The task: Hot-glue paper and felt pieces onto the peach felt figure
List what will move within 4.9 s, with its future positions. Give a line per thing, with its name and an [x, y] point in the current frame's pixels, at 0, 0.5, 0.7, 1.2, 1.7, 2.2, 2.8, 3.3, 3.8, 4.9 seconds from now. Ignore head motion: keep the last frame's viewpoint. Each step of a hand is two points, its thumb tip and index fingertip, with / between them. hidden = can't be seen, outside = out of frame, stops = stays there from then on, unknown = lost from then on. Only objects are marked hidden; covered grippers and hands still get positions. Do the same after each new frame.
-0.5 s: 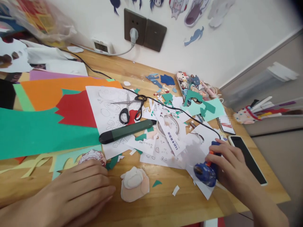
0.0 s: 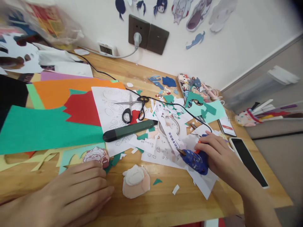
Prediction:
blue hot glue gun: [196, 159] [185, 147] [185, 147] [185, 147] [185, 147] [185, 147] [185, 147] [185, 147] [185, 147] [220, 166]
small white felt piece: [134, 177] [134, 177] [134, 177] [135, 182] [133, 178] [133, 182] [131, 183] [132, 183] [131, 184] [135, 184]
right hand: [207, 149]/[194, 148] [187, 169]/[187, 166] [191, 172]/[185, 166] [144, 200]/[136, 193] [149, 203]/[136, 188] [150, 198]/[139, 189] [142, 192]/[140, 177] [142, 188]/[135, 181] [167, 173]/[159, 164] [199, 166]/[198, 160]

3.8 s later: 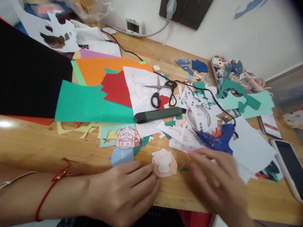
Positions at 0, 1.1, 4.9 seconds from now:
blue hot glue gun: [219, 140] [282, 170] [205, 186]
small white felt piece: [163, 166] [166, 167] [163, 176]
left hand: [150, 199]/[162, 187] [162, 167]/[165, 165] [157, 179]/[160, 179]
right hand: [199, 163]/[192, 153] [243, 163]/[240, 157] [203, 192]/[207, 187]

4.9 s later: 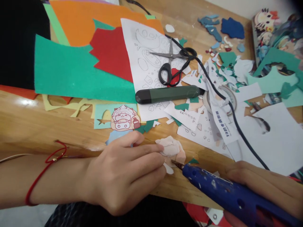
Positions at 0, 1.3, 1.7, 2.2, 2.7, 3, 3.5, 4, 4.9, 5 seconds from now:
blue hot glue gun: [232, 197] [249, 157] [237, 147] stops
small white felt piece: [169, 169] hidden hidden [170, 165] [165, 159] [166, 158] [165, 157] [168, 155] [168, 152] [167, 152]
right hand: [223, 199]/[227, 190] [248, 158]/[258, 133] [247, 151]/[248, 134] [183, 162]/[181, 169] [175, 157]/[181, 163] [177, 157]/[181, 160] [187, 173]/[173, 155] [177, 179]/[165, 165] [169, 174]/[169, 153] [171, 177]/[170, 155]

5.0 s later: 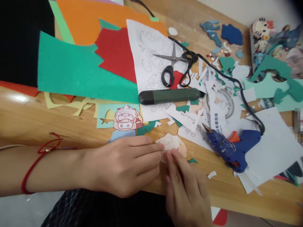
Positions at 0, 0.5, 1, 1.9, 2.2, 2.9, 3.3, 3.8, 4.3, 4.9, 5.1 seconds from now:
blue hot glue gun: [232, 148] [232, 148] [235, 153] [258, 161] stops
left hand: [154, 171]/[156, 173] [164, 161]/[169, 137] [152, 147]/[174, 134] [180, 127]/[189, 127] [178, 128]/[186, 128] unknown
right hand: [171, 176]/[171, 155] [185, 165]/[197, 145] [260, 171]/[247, 141] [266, 152]/[248, 136] [262, 146]/[238, 143] [277, 148]/[250, 144] [261, 147]/[239, 138] unknown

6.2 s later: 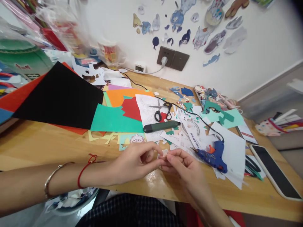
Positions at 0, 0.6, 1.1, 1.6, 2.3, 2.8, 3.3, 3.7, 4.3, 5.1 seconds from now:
blue hot glue gun: [213, 157] [213, 157] [213, 157] [213, 157] [213, 157] [213, 157] [213, 157] [213, 157] [216, 162] [195, 157]
tiny peach felt piece: [163, 155] [163, 163] [168, 163] [169, 163] [167, 163] [166, 161] [167, 159] [167, 159] hidden hidden
left hand: [163, 160]/[162, 158] [158, 160]/[158, 166] [159, 178]/[156, 180] [158, 179]/[158, 181] [160, 180]/[160, 179] [159, 174]/[163, 175] [160, 173]/[161, 174] [162, 171]/[164, 171] [166, 158]/[168, 159] [165, 159]/[166, 161]
right hand: [168, 155]/[167, 156] [169, 161]/[167, 163] [171, 161]/[174, 162] [172, 164]/[175, 163] [171, 162]/[175, 163] [171, 162]/[170, 163] [192, 157]/[193, 156] [232, 154]/[213, 147] [219, 160]/[210, 155] [197, 164]/[193, 158]

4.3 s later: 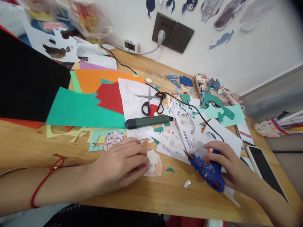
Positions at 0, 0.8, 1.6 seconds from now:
blue hot glue gun: [208, 170] [186, 169] [179, 169]
right hand: [212, 163]/[202, 159] [185, 169]/[181, 164] [179, 174]/[181, 166]

